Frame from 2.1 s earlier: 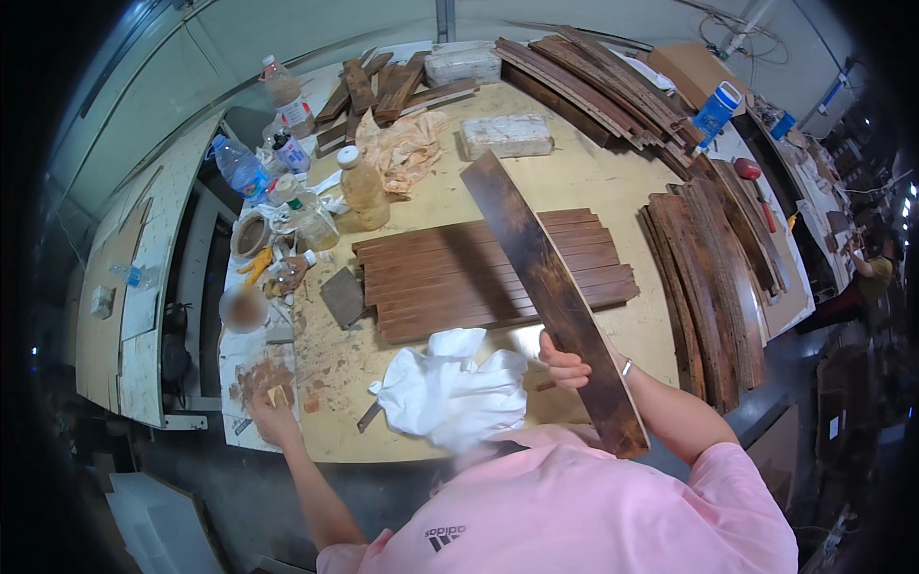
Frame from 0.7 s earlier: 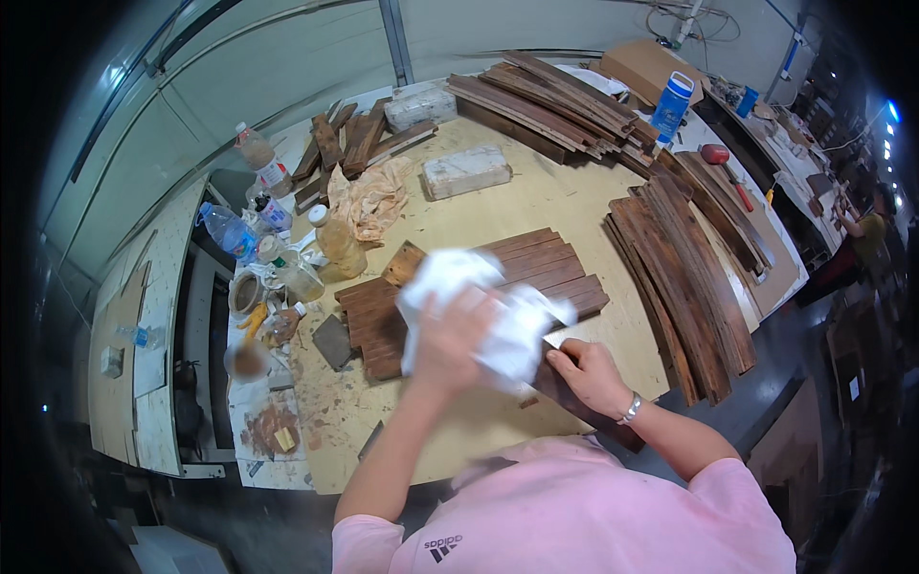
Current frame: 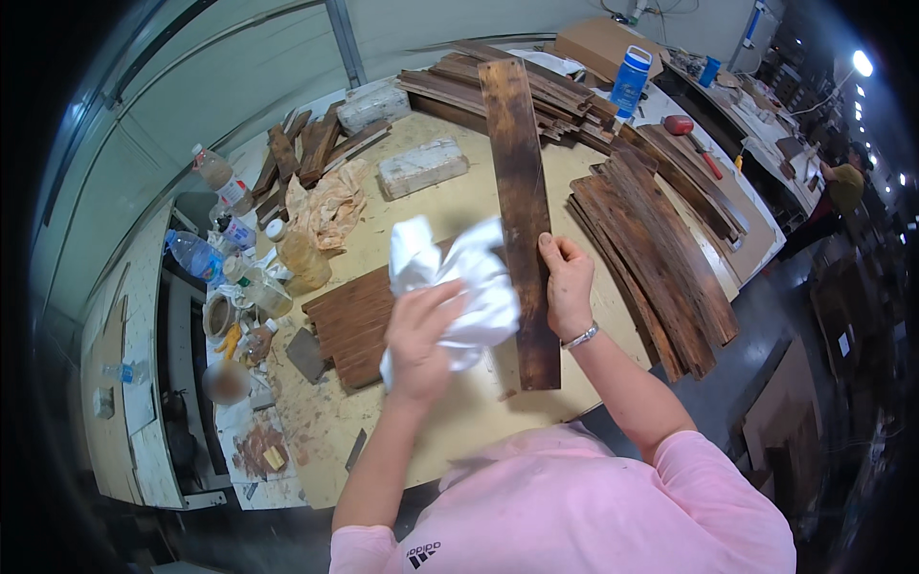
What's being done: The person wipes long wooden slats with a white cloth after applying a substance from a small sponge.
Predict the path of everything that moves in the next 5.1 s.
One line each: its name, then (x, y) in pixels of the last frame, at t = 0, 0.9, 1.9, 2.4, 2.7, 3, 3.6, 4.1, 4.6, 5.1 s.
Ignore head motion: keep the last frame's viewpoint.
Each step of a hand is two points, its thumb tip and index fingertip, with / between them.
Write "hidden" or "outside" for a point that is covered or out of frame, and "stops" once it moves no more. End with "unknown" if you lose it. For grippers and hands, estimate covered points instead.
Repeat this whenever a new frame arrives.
white cloth: (457, 294) (472, 391) (489, 396) (495, 388) (504, 387) (517, 381) (505, 391) (503, 373) (495, 378) (448, 387)
dark wooden slat with amber patches: (523, 215) (607, 218) (497, 234) (511, 119) (496, 80) (480, 82) (471, 81) hidden hidden hidden
dark brown wooden slat: (460, 339) (460, 339) (460, 339) (460, 339) (460, 339) (460, 339) (460, 339) (443, 346) (453, 341) (460, 350)
left hand: (459, 333)/(472, 313) (472, 387)/(471, 376) (501, 392)/(494, 388) (495, 404)/(491, 390) (491, 399)/(483, 385) (481, 389)/(474, 375) (492, 405)/(488, 388) (510, 382)/(500, 361) (509, 384)/(493, 362) (466, 397)/(442, 371)
right hand: (545, 232)/(538, 253) (590, 213)/(574, 223) (485, 317)/(502, 299) (557, 169)/(564, 163) (530, 103)/(528, 96) (513, 103)/(511, 97) (496, 217)/(490, 207) (527, 326)/(509, 302) (522, 315)/(510, 292) (505, 342)/(512, 335)

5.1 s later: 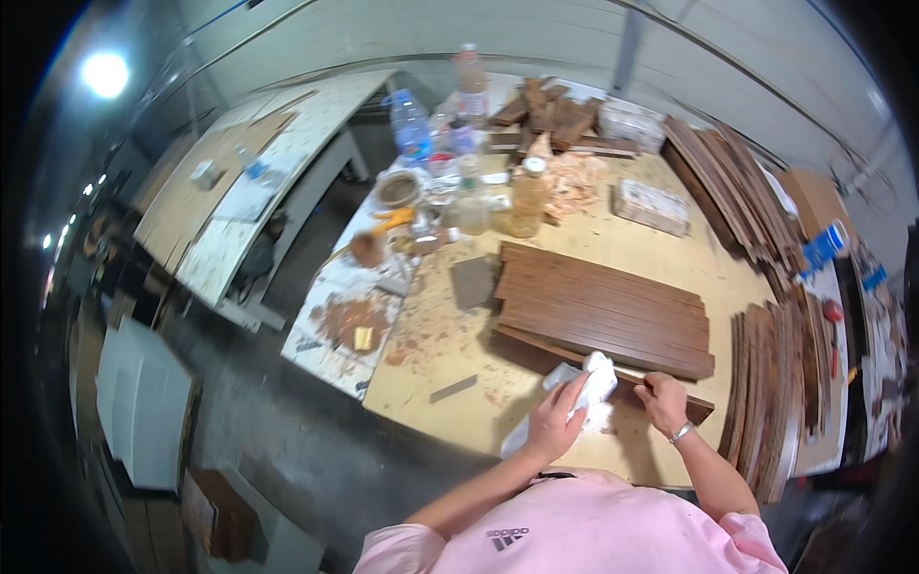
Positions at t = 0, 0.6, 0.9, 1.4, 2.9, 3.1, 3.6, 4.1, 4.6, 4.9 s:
white cloth: (574, 395) (558, 356) (576, 390) stops
small yellow sponge: (363, 339) (363, 339) (363, 339) (359, 339) (679, 440) (703, 364) (694, 369) (688, 361) (685, 362) (690, 352)
dark brown wooden slat: (603, 373) (630, 371) (613, 384) (608, 374) (684, 324) (702, 315) (721, 315) (675, 320) (671, 327) (672, 329)
left hand: (589, 412)/(594, 379) (575, 354)/(575, 337) (414, 332)/(411, 324) (357, 342)/(349, 333) (652, 425)/(655, 420) (668, 374)/(671, 370) (654, 372)/(663, 363) (640, 365)/(651, 358) (635, 367)/(644, 360) (638, 359)/(646, 352)
right hand: (637, 391)/(645, 391) (655, 433)/(657, 447) (648, 445)/(649, 451) (639, 433)/(638, 443) (692, 379)/(683, 390) (704, 353)/(696, 357) (721, 348)/(710, 351) (679, 371)/(673, 373) (675, 379)/(668, 379) (674, 378)/(667, 378)

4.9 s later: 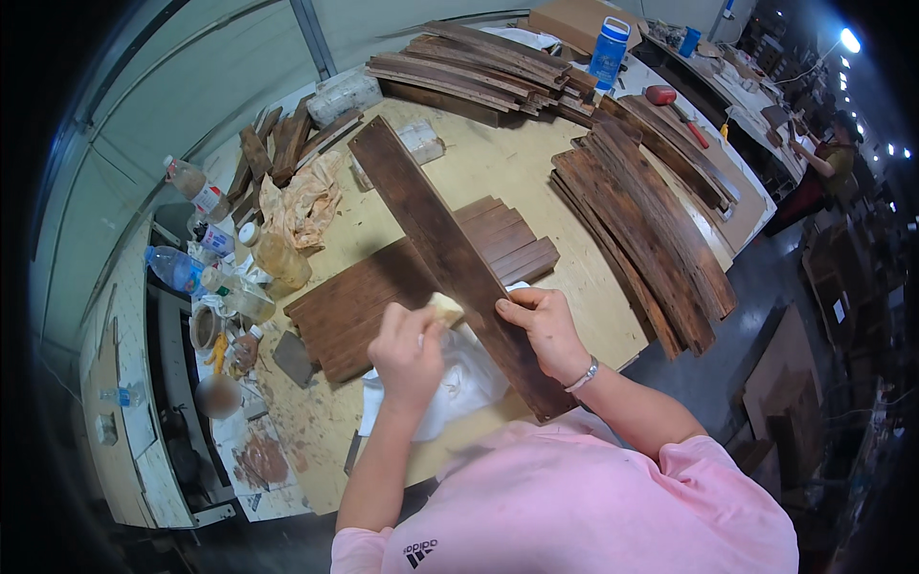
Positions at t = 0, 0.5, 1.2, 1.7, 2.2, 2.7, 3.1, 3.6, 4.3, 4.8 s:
white cloth: (448, 382) (448, 382) (448, 382) (448, 382) (448, 382) (448, 382) (448, 382) (437, 332) (443, 284) (443, 293)
small yellow sponge: (445, 309) (491, 347) (495, 376) (507, 371) (444, 290) (257, 409) (258, 462) (272, 464) stops
dark brown wooden slat: (458, 265) (466, 261) (498, 234) (521, 242) (472, 315) (465, 352) (465, 324) (509, 293) (509, 315) (507, 332)
left hand: (439, 327)/(438, 318) (481, 357)/(479, 349) (487, 381)/(485, 375) (493, 386)/(491, 375) (436, 296)/(433, 292) (270, 408)/(263, 407) (304, 438)/(286, 431) (452, 359)/(452, 328) (479, 291)/(493, 257) (500, 338)/(492, 273)
right hand: (499, 306)/(494, 310) (499, 296)/(495, 304) (514, 247)/(509, 254) (515, 246)/(503, 264) (476, 337)/(475, 357) (513, 369)/(521, 409) (503, 354)/(526, 387) (529, 319)/(535, 356) (524, 340)/(538, 371) (516, 343)/(511, 383)

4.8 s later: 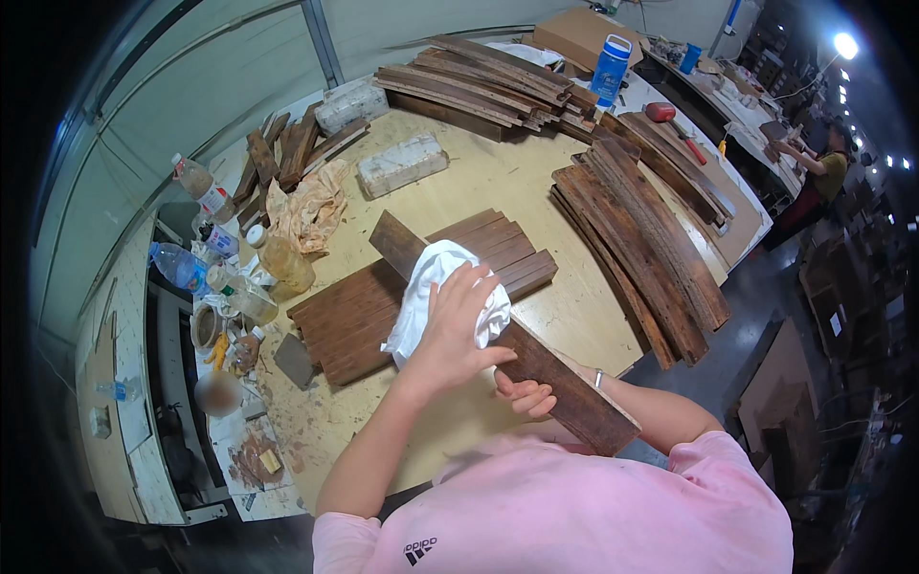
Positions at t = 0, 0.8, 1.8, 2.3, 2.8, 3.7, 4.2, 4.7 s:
white cloth: (445, 298) (432, 298) (496, 341) (495, 359) (494, 287) (486, 317) (459, 330) (450, 302)
dark brown wooden slat: (505, 337) (499, 339) (497, 343) (508, 335) (480, 256) (491, 272) (464, 287) (466, 267)
left hand: (498, 343)/(492, 281) (475, 319)/(460, 263) (521, 385)/(524, 348) (522, 385)/(522, 354) (518, 352)/(533, 322) (506, 357)/(515, 322) (475, 335)/(454, 315) (460, 314)/(455, 303)
right hand: (514, 349)/(509, 387) (514, 358)/(510, 395) (524, 388)/(513, 414) (535, 364)/(519, 371) (514, 273)/(508, 282) (519, 298)/(527, 323) (486, 316)/(485, 317) (490, 308)/(498, 315)

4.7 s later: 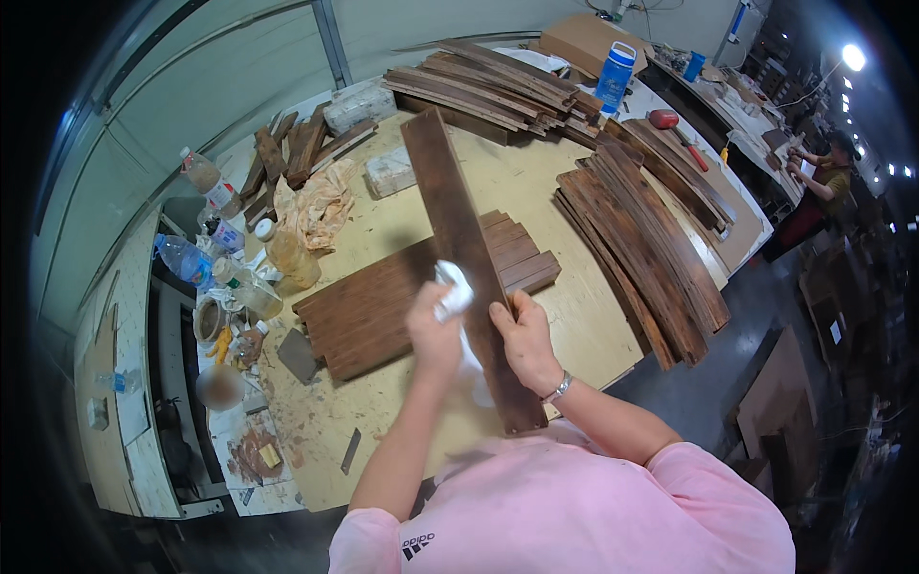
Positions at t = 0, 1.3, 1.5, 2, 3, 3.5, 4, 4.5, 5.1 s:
white cloth: (455, 298) (399, 354) (399, 354) (399, 354) (399, 354) (399, 354) (446, 360) (448, 373) (448, 371)
dark brown wooden slat: (471, 265) (468, 259) (467, 263) (459, 262) (402, 288) (408, 271) (568, 238) (630, 251) (637, 254)
left hand: (464, 311)/(460, 300) (468, 312)/(468, 297) (466, 319)/(471, 303) (462, 329)/(469, 309) (395, 297)/(397, 312) (414, 297)/(418, 311) (487, 359)/(484, 344) (478, 378)/(480, 364) (478, 394)/(471, 367)
right hand: (494, 306)/(501, 313) (481, 341)/(494, 320) (480, 345)/(495, 325) (479, 351)/(493, 331) (512, 351)/(508, 368) (486, 369)/(504, 308) (613, 321)/(632, 285) (667, 306)/(673, 284) (492, 312)/(483, 283)

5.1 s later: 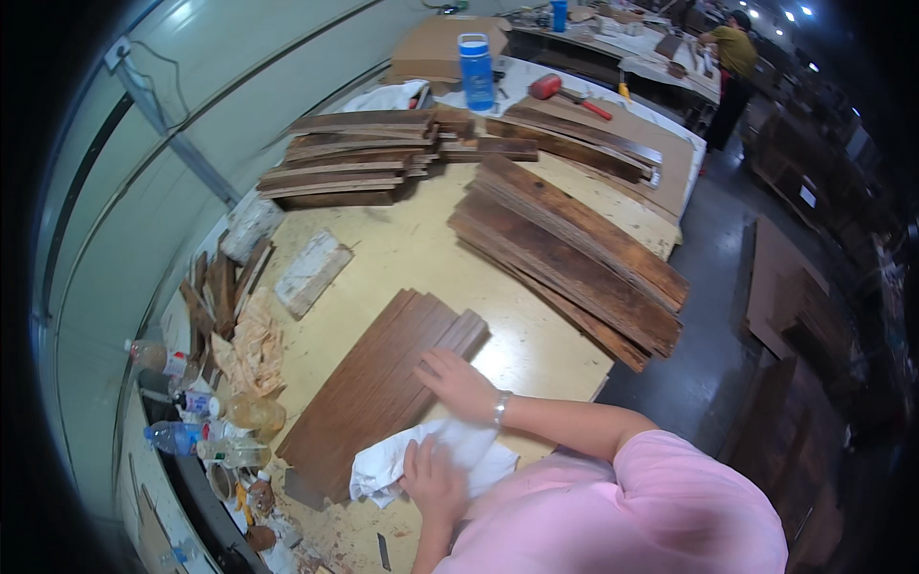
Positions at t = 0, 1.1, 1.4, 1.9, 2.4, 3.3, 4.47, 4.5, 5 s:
white cloth: (428, 459) (420, 480) (421, 471) (297, 437) (396, 423) hidden (443, 479) (439, 481) (413, 488)
brown wooden slat: (416, 400) (424, 425) (458, 459) (445, 431) (399, 349) (431, 415) (460, 315) (464, 318) (391, 325)
left hand: (464, 468)/(446, 448) (418, 489)/(391, 479) (458, 471)/(428, 450) (308, 445)/(282, 426) (386, 430)/(373, 408) (345, 424)/(322, 395) (449, 473)/(425, 450) (442, 474)/(418, 452) (380, 484)/(376, 476)
right hand: (442, 390)/(420, 369) (448, 417)/(451, 404) (463, 457)/(464, 449) (477, 438)/(493, 440) (444, 392)/(445, 404) (430, 439)/(449, 434) (448, 350)/(434, 371) (450, 348)/(437, 368) (437, 393)/(434, 393)

